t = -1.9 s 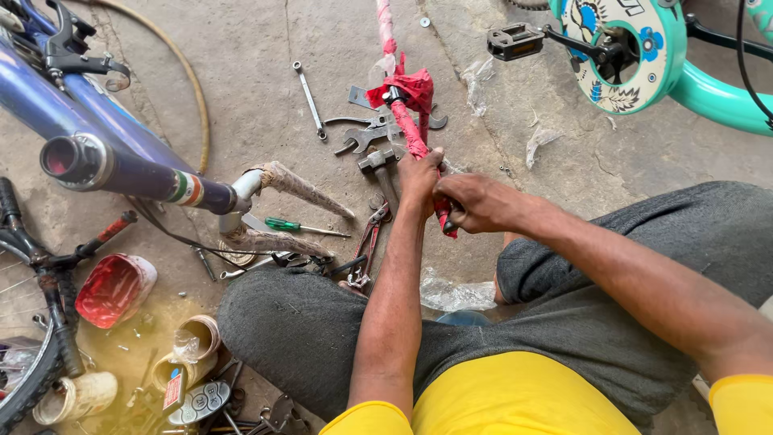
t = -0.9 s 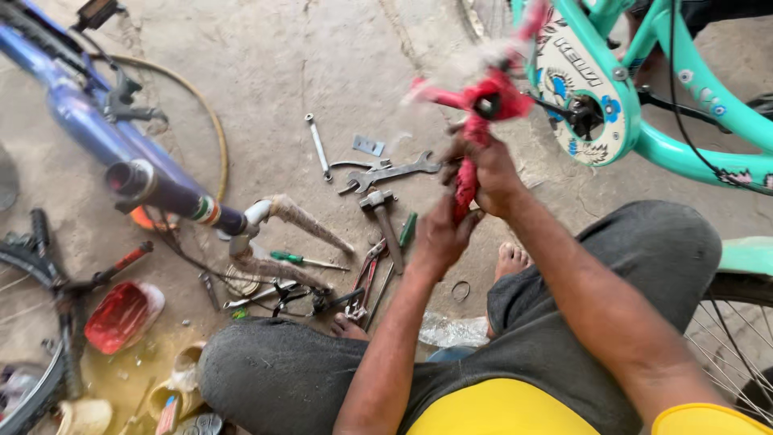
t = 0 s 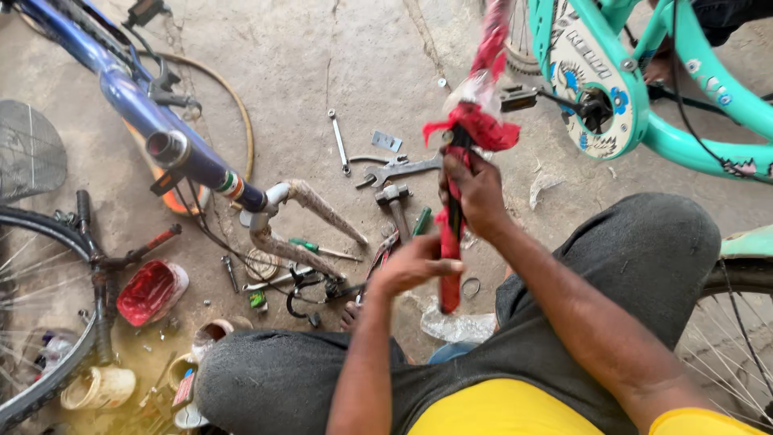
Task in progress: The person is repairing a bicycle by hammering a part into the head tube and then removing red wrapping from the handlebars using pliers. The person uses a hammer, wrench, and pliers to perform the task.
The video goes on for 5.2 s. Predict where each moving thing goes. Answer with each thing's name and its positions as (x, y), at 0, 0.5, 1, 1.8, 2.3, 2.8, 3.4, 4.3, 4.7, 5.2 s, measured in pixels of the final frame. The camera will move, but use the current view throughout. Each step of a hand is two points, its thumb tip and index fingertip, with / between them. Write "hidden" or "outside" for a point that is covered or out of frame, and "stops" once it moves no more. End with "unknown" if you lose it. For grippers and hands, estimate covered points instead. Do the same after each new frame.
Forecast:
black bicycle handlebar with stem: (460, 135) (415, 181) (408, 164) (466, 154) (462, 157) (455, 165) (428, 155) (48, 322) outside outside
long red wrapping strip: (378, 176) (327, 226) (359, 203) (402, 173) (422, 167) (367, 181) (397, 228) (233, 289) (182, 352) (152, 372)
clear plastic wrap: (489, 54) (340, 56) (260, 111) (415, 32) (407, 40) (395, 24) (207, 134) outside outside outside
left hand: (453, 261)/(452, 239) (417, 150)/(415, 146) (357, 120)/(375, 125) (380, 138)/(367, 124) (359, 136)/(356, 127) (444, 173)/(420, 135) (435, 155)/(429, 142) (70, 267)/(96, 261) (13, 332)/(66, 320) (8, 343)/(53, 337)
right hand: (454, 159)/(443, 158) (438, 191)/(438, 192) (446, 232)/(438, 217) (469, 175)/(471, 175) (458, 180)/(461, 180) (456, 190)/(459, 190) (469, 157)/(498, 130) (321, 297)/(345, 290) (286, 310)/(270, 309) (233, 369)/(203, 387)

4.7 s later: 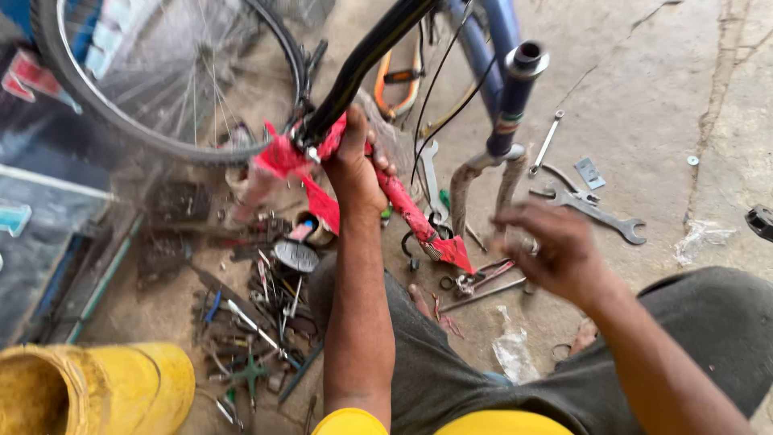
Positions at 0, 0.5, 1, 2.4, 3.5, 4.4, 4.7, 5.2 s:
black bicycle handlebar with stem: (306, 138) (298, 139) (307, 132) (303, 141) (301, 175) (277, 199) (236, 225) (234, 218)
long red wrapping strip: (411, 215) (379, 211) (384, 222) (411, 184) (386, 212) (348, 225) (339, 256) (351, 246)
clear plastic wrap: (251, 193) (219, 217) (209, 215) hidden (246, 220) (247, 349) (179, 363) (164, 364)
left hand: (354, 114)/(363, 130) (334, 118)/(340, 134) (338, 113)/(339, 127) (334, 114)/(344, 138) (325, 139)/(331, 137) (312, 196)/(294, 195) (265, 209)/(255, 210) (264, 201)/(259, 207)
right hand: (493, 250)/(485, 240) (421, 257)/(401, 251) (422, 247)/(404, 234) (434, 233)/(445, 219) (444, 269)/(431, 254) (372, 225)/(366, 219) (368, 230)/(357, 248) (393, 209)/(385, 208)

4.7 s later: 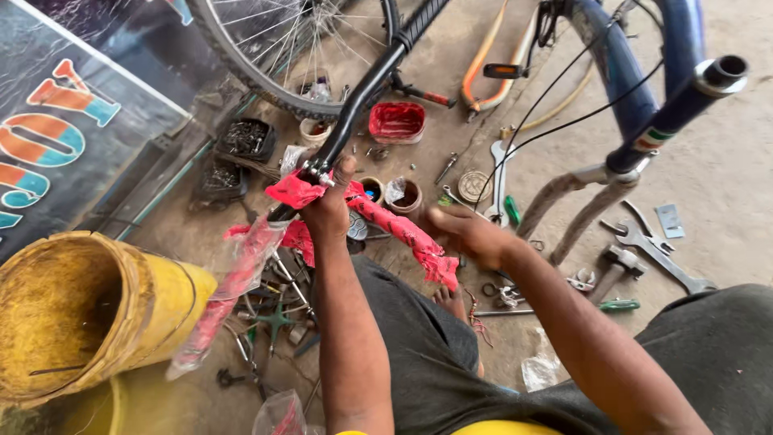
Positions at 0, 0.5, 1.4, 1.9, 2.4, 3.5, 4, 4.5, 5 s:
black bicycle handlebar with stem: (316, 173) (315, 166) (303, 183) (351, 174) (335, 166) (340, 171) (331, 165) (339, 138) (376, 149)
long red wrapping strip: (405, 232) (407, 227) (410, 203) (419, 220) (402, 212) (417, 186) (384, 188) (403, 178) (414, 208)
clear plastic wrap: (232, 288) (215, 285) (291, 330) (271, 308) (315, 312) (259, 278) (284, 273) (303, 262) (296, 273)
small red wrapping scrap: hidden hidden hidden hidden hidden hidden hidden (416, 322) (388, 385)
left hand: (350, 165)/(337, 164) (349, 157)/(338, 163) (328, 171)/(317, 172) (370, 167)/(354, 169) (357, 172)/(351, 164) (358, 169)/(357, 170) (356, 150)/(348, 145) (367, 132)/(360, 126) (402, 144)/(391, 156)
right hand: (437, 215)/(418, 230) (462, 202)/(452, 200) (468, 261)/(451, 256) (449, 217)/(438, 193) (415, 252)/(412, 251) (426, 186)/(412, 184) (469, 213)/(449, 223) (441, 316)/(432, 283) (454, 210)/(449, 198)

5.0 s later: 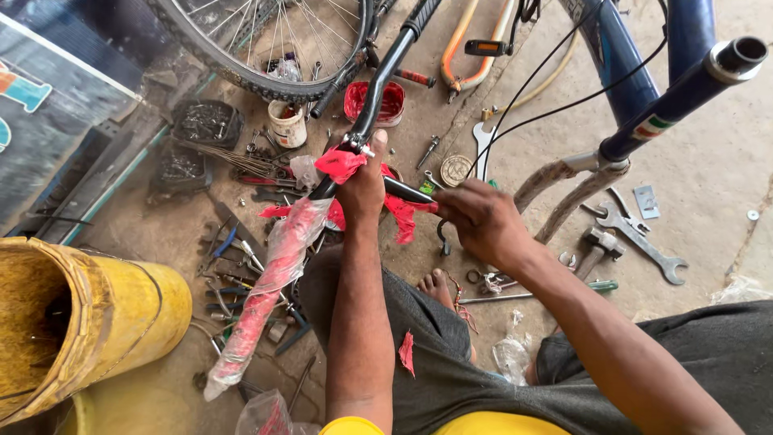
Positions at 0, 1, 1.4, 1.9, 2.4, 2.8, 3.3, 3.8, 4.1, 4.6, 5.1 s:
black bicycle handlebar with stem: (355, 145) (293, 175) (321, 169) (402, 179) (394, 189) (368, 178) (271, 189) (290, 233) (308, 225) (303, 198) (338, 206)
long red wrapping strip: (399, 211) (341, 185) (398, 147) (409, 123) (369, 156) (370, 254) (503, 205) (486, 319) stops
clear plastic wrap: (272, 284) (246, 267) (247, 185) (358, 134) (327, 113) (301, 96) (93, 221) (207, 127) (298, 62) (430, 160) (391, 160)
left hand: (384, 139)/(372, 152) (305, 168)/(324, 149) (318, 180)/(343, 163) (403, 219)/(383, 202) (394, 216)/(372, 225) (357, 199)/(349, 207) (308, 198)/(294, 188) (357, 202)/(342, 189) (350, 216)/(361, 196) (339, 210)/(342, 201) (367, 213)/(360, 200)
right hand: (442, 213)/(437, 200) (394, 205)/(380, 177) (416, 112)/(407, 118) (437, 56)/(429, 70) (365, 100)/(369, 107) (425, 259)/(410, 266) (613, 252)/(600, 247) (466, 199)/(467, 173) (370, 199)/(365, 184) (464, 186)/(480, 154) (415, 176)/(412, 186)

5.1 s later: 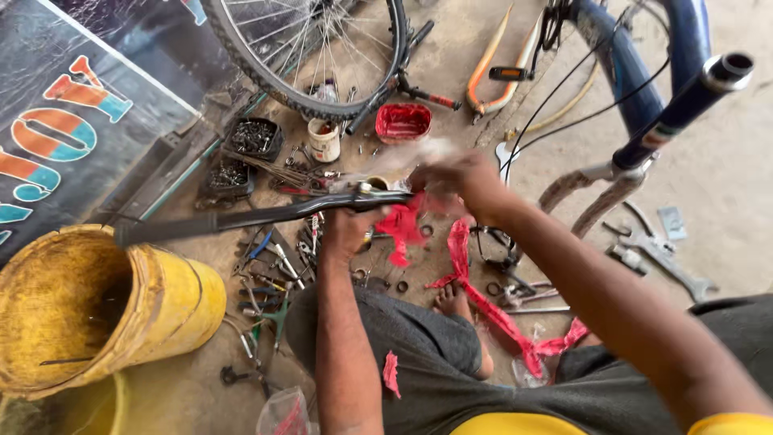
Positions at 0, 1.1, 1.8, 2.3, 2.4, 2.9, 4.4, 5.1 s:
black bicycle handlebar with stem: (360, 199) (293, 217) (277, 211) (334, 196) (335, 200) (385, 170) (378, 103) (357, 93)
clear plastic wrap: (411, 157) (518, 160) (523, 273) (530, 235) (554, 243) (465, 309) stops
left hand: (386, 207)/(380, 196) (320, 228)/(313, 220) (310, 207)/(305, 206) (361, 205)/(364, 202) (365, 208)/(368, 202) (405, 184)/(374, 157) (393, 95)/(399, 118) (383, 89)/(385, 107)
right hand: (431, 172)/(428, 183) (566, 200)/(549, 198) (512, 277)/(528, 283) (513, 261)/(516, 242) (515, 266)/(518, 250) (477, 256)/(490, 245) (481, 305)/(481, 301) (480, 324)/(488, 309)

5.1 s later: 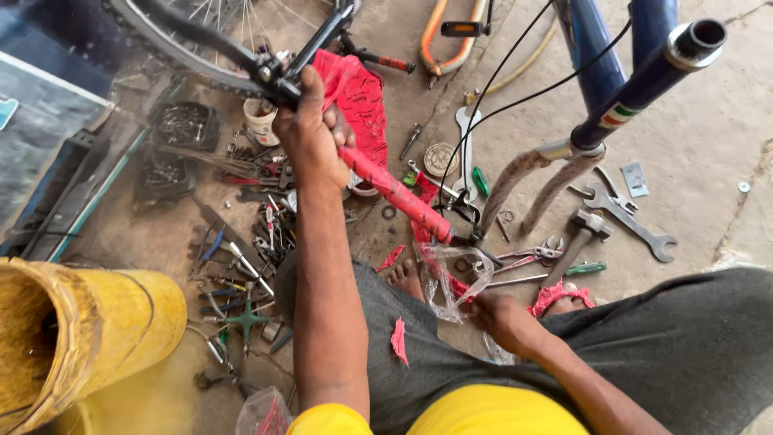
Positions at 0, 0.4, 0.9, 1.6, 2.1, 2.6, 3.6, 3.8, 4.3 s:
black bicycle handlebar with stem: (278, 82) (290, 88) (301, 77) (316, 91) (311, 87) (318, 95) (329, 168) (285, 175) (200, 310)
left hand: (308, 73)/(319, 93) (313, 71)/(325, 102) (334, 69)/(343, 99) (349, 82)/(355, 104) (344, 78)/(349, 108) (332, 93)/(346, 127) (325, 225)/(307, 220) (291, 235)/(252, 236) (206, 343)/(222, 321)
right hand: (463, 310)/(469, 292) (462, 265)/(465, 256) (484, 260)/(458, 248) (471, 281)/(457, 272) (404, 237)/(413, 219) (457, 308)/(456, 296) (388, 273)/(393, 262) (376, 284)/(377, 269) (350, 326)/(351, 313)

